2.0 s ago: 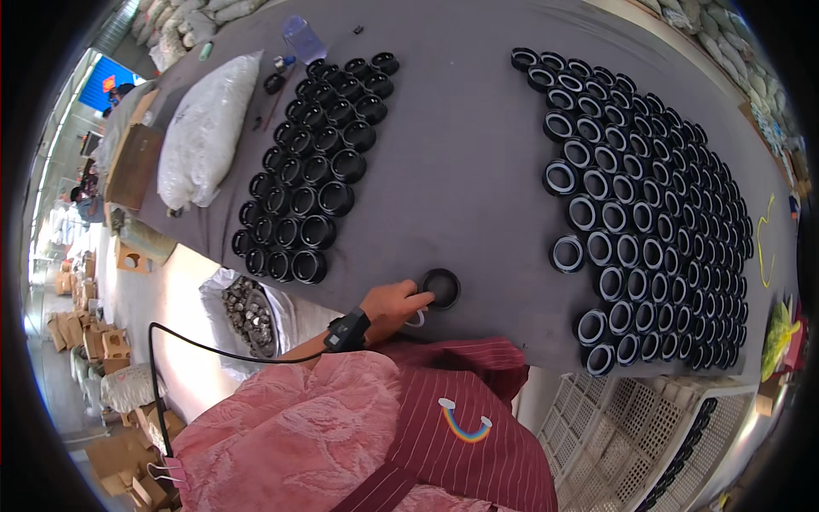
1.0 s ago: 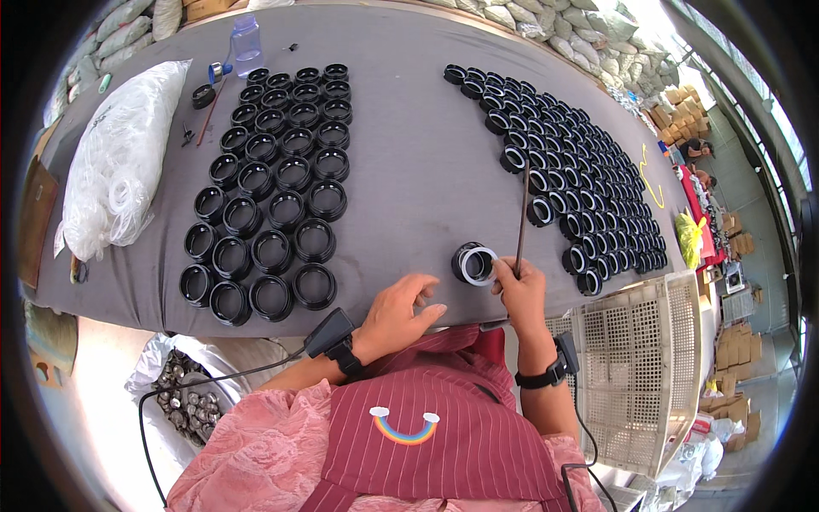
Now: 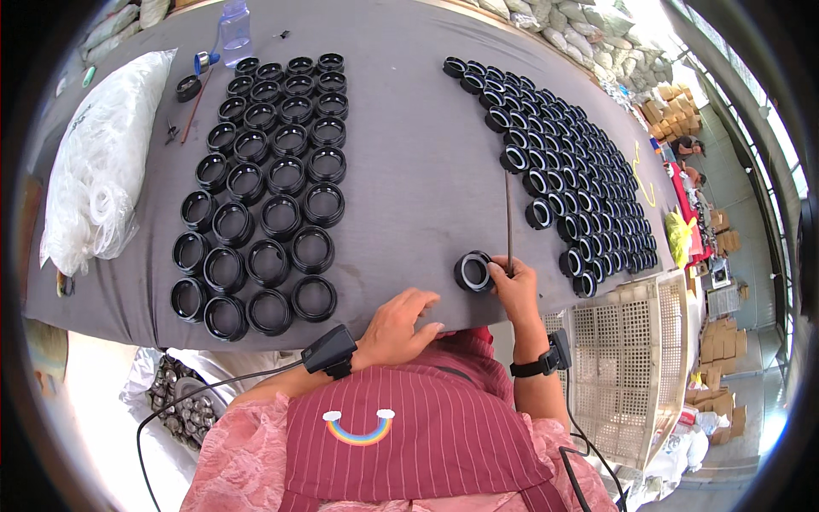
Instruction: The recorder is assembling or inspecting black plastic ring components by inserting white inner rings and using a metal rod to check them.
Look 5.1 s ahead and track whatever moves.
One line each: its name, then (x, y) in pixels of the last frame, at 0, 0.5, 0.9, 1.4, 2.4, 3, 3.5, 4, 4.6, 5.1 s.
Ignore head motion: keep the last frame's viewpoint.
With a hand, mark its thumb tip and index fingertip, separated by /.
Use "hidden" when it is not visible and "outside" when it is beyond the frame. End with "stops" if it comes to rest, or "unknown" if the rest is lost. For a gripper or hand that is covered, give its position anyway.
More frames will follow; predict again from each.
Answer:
thin metal rod: (509, 224) (542, 273) (522, 294) (542, 280) (524, 284) (523, 284) (547, 305) (548, 292) (548, 286) (615, 323)
white inner ring: (475, 271) (453, 281) (453, 285) (453, 286) (463, 294) hidden hidden hidden hidden hidden
black plastic ring: (475, 271) (456, 280) (456, 284) (457, 284) (465, 294) (391, 296) (368, 288) stops
left hand: (437, 328)/(435, 298) (449, 309)/(439, 273) (447, 314)/(441, 287) (450, 313)/(443, 298) (445, 317)/(444, 271) (390, 316)/(386, 266) (312, 382)/(305, 374) (328, 451)/(323, 448) (370, 434)/(370, 434) (319, 431)/(315, 434)
right hand: (490, 262)/(490, 264) (527, 263)/(498, 276) (484, 285)/(467, 292) (487, 286)/(484, 292) (506, 279)/(493, 284) (512, 279)/(499, 291) (531, 289)/(516, 285) (522, 290)/(508, 306) (525, 290)/(512, 300) (583, 295)/(580, 288)

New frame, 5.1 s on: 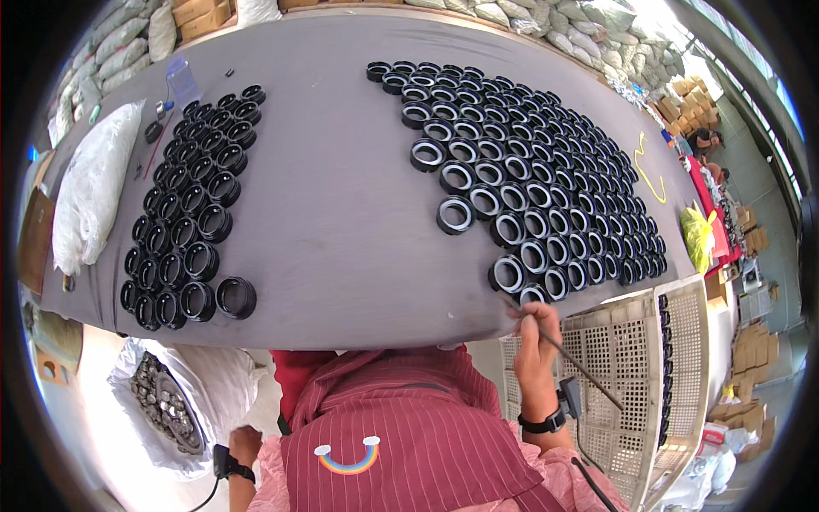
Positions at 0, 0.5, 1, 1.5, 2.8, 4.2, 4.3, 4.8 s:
thin metal rod: (568, 357) (490, 306) (531, 307) (456, 294) (454, 303) (435, 332) (442, 298) (464, 299)
black plastic ring: (507, 274) (446, 271) (431, 271) (373, 292) (365, 308) (359, 311) (359, 306) (319, 294)
black plastic ring: (531, 298) (531, 298) (510, 293) (431, 284) (425, 278) stops
black plastic ring: (508, 229) (508, 229) (508, 229) (418, 223) (407, 220) stops
black plastic ring: (532, 256) (532, 256) (518, 245) (455, 242) (442, 243) stops
left hand: (260, 436)/(257, 438) (412, 334)/(411, 285) (435, 296)/(428, 242) (385, 316)/(367, 257) (362, 339)/(349, 322) (364, 340)/(351, 308) (367, 336)/(349, 289) (339, 313)/(314, 262)
right hand: (518, 317)/(515, 309) (462, 289)/(462, 281) (523, 280)/(526, 259) (438, 266)/(435, 241) (396, 311)/(387, 318) (374, 318)/(369, 313) (379, 313)/(374, 315) (429, 292)/(414, 301)

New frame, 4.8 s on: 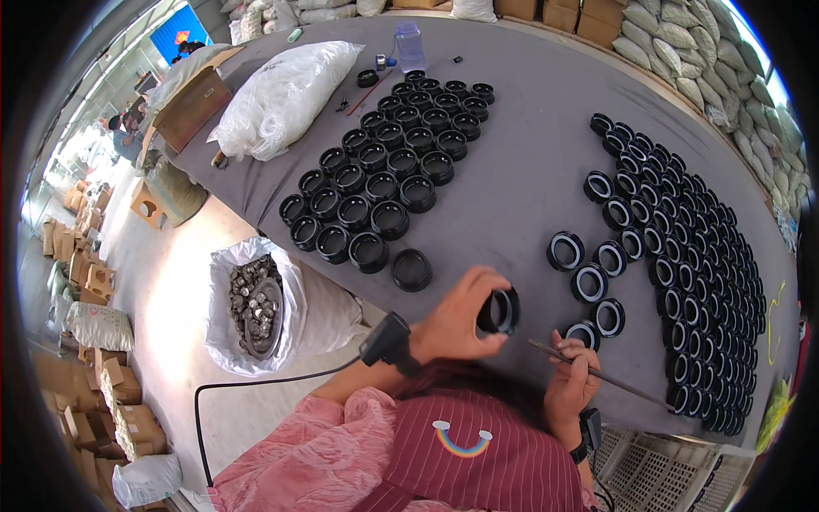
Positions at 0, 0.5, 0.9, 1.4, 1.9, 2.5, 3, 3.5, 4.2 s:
thin metal rod: (601, 375) (604, 398) (621, 408) (602, 402) (608, 380) (592, 391) (570, 395) (607, 372) (595, 367)
black plastic ring: (499, 311) (453, 263) (424, 233) stops
black plastic ring: (581, 338) (581, 338) (581, 338) (525, 353) (525, 356) (524, 353) (525, 351) (526, 353) (497, 268)
left hand: (498, 333)/(504, 281) (447, 258)/(457, 237) (519, 333)/(531, 283) (507, 380)/(526, 337) (504, 377)/(505, 363) (502, 374)/(510, 350) (507, 375)/(507, 355) (510, 377)/(508, 361) (498, 291)/(505, 244)
right hand: (578, 355)/(563, 355) (577, 381)/(565, 378) (607, 368)/(602, 360) (554, 375)/(546, 372) (547, 368)/(548, 373) (531, 362)/(529, 362) (529, 362)/(530, 357) (549, 358)/(554, 363) (577, 359)/(566, 368)

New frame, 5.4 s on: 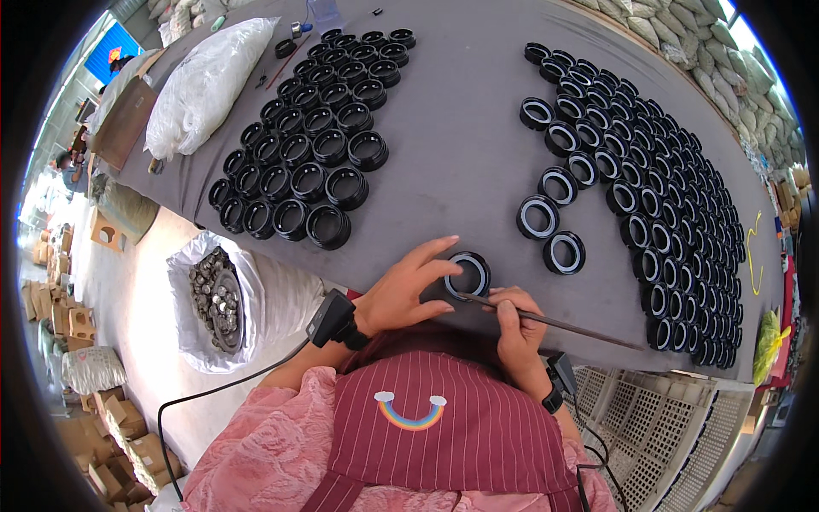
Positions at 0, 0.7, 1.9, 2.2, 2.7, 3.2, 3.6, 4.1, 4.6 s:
thin metal rod: (550, 321) (552, 325) (550, 283) (556, 287) (562, 287) (576, 321) (559, 324) (558, 319) (573, 311)
black plastic ring: (466, 275) (465, 279) (482, 279) (443, 158) (386, 121) stops
black plastic ring: (537, 216) (537, 216) (537, 216) (537, 216) (537, 216) (484, 281) (477, 288) stops
left hand: (448, 306)/(461, 269) (449, 303)/(450, 290) (483, 307)/(486, 248) (445, 185)/(440, 144) (492, 195)/(498, 149) (473, 307)/(492, 265) (458, 319)/(464, 299) stops
right hand: (504, 302)/(495, 300) (494, 277)/(494, 275) (531, 277)/(519, 290) (529, 286)/(519, 298) (522, 293)/(508, 302) (542, 306)/(531, 305) (504, 307)/(497, 310) (506, 304)/(499, 309) (509, 297)/(510, 302)

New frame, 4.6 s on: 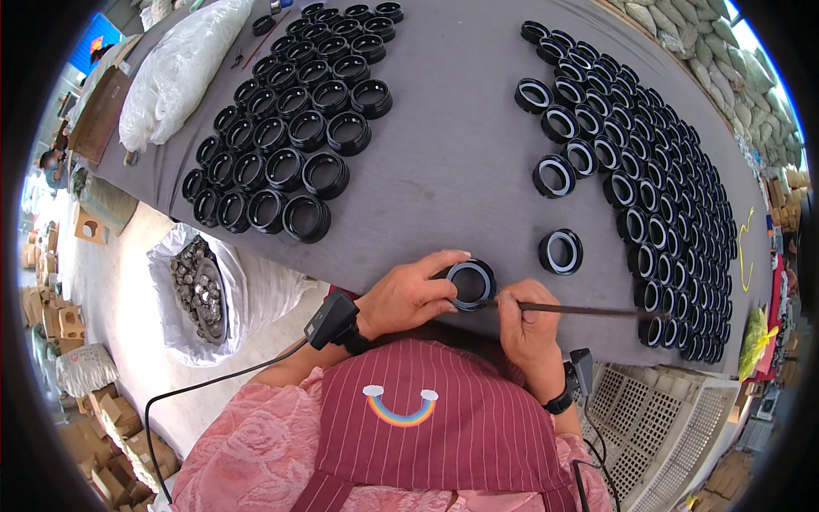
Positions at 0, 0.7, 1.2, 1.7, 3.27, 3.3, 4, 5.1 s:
thin metal rod: (569, 310) (562, 309) (552, 310) (566, 313) (573, 293) (571, 295) (554, 309) (548, 320)
black plastic ring: (470, 284) (467, 284) (470, 280) (470, 283) hidden hidden (347, 229) (347, 229)
black plastic ring: (561, 251) (561, 251) (561, 251) (561, 251) (496, 269) (491, 271) (465, 279) (461, 281)
left hand: (452, 309)/(449, 295) (454, 305)/(457, 262) (455, 305)/(454, 278) (457, 309)/(452, 292) (380, 255)/(384, 199) (386, 259)/(388, 202) (453, 309)/(448, 287) (454, 307)/(456, 256)
right hand: (502, 292)/(503, 298) (487, 292)/(481, 298) (485, 286)/(480, 291) (501, 279)/(506, 283) (509, 273)/(509, 274) (502, 274)/(503, 275) (488, 292)/(484, 294) (478, 292)/(474, 292)

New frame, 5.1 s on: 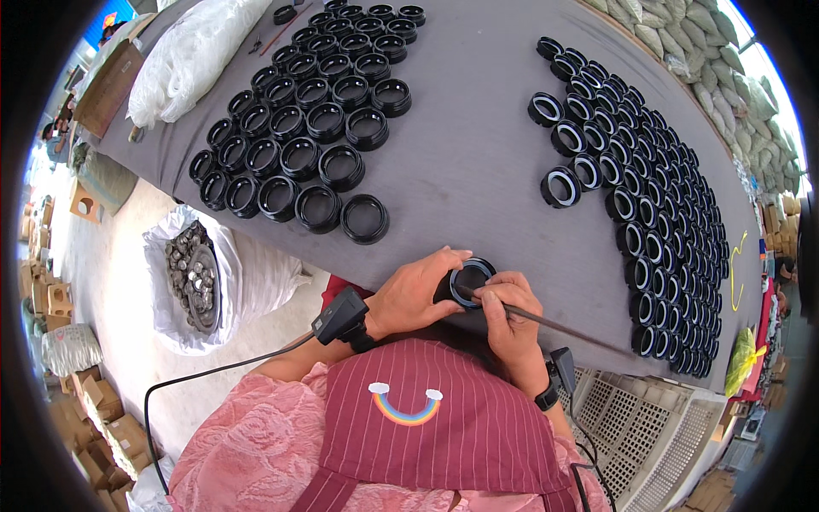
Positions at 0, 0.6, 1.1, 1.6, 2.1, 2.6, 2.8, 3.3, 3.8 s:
thin metal rod: (550, 324) (555, 295) (608, 267) (566, 258) (570, 286) (560, 315) (569, 275) (565, 277) (632, 255)
black plastic ring: (470, 282) (425, 180) (386, 181) stops
black plastic ring: (561, 187) (561, 187) (561, 187) (490, 259) (485, 272) (488, 272) (486, 269) (464, 185) (408, 144)
left hand: (459, 308)/(466, 258) (423, 213)/(429, 180) (444, 228)/(451, 186) (489, 288)/(495, 230) (468, 299)/(468, 284) (467, 297)/(468, 274) (468, 296)/(473, 248) (467, 205)/(476, 156) (464, 202)/(474, 171)
right hand: (485, 293)/(481, 293) (542, 284)/(528, 291) (580, 227)/(572, 225) (509, 256)/(502, 262) (508, 283)/(503, 287) (497, 277)/(494, 275) (500, 276)/(495, 282) (555, 267)/(542, 281) (598, 203)/(594, 201)

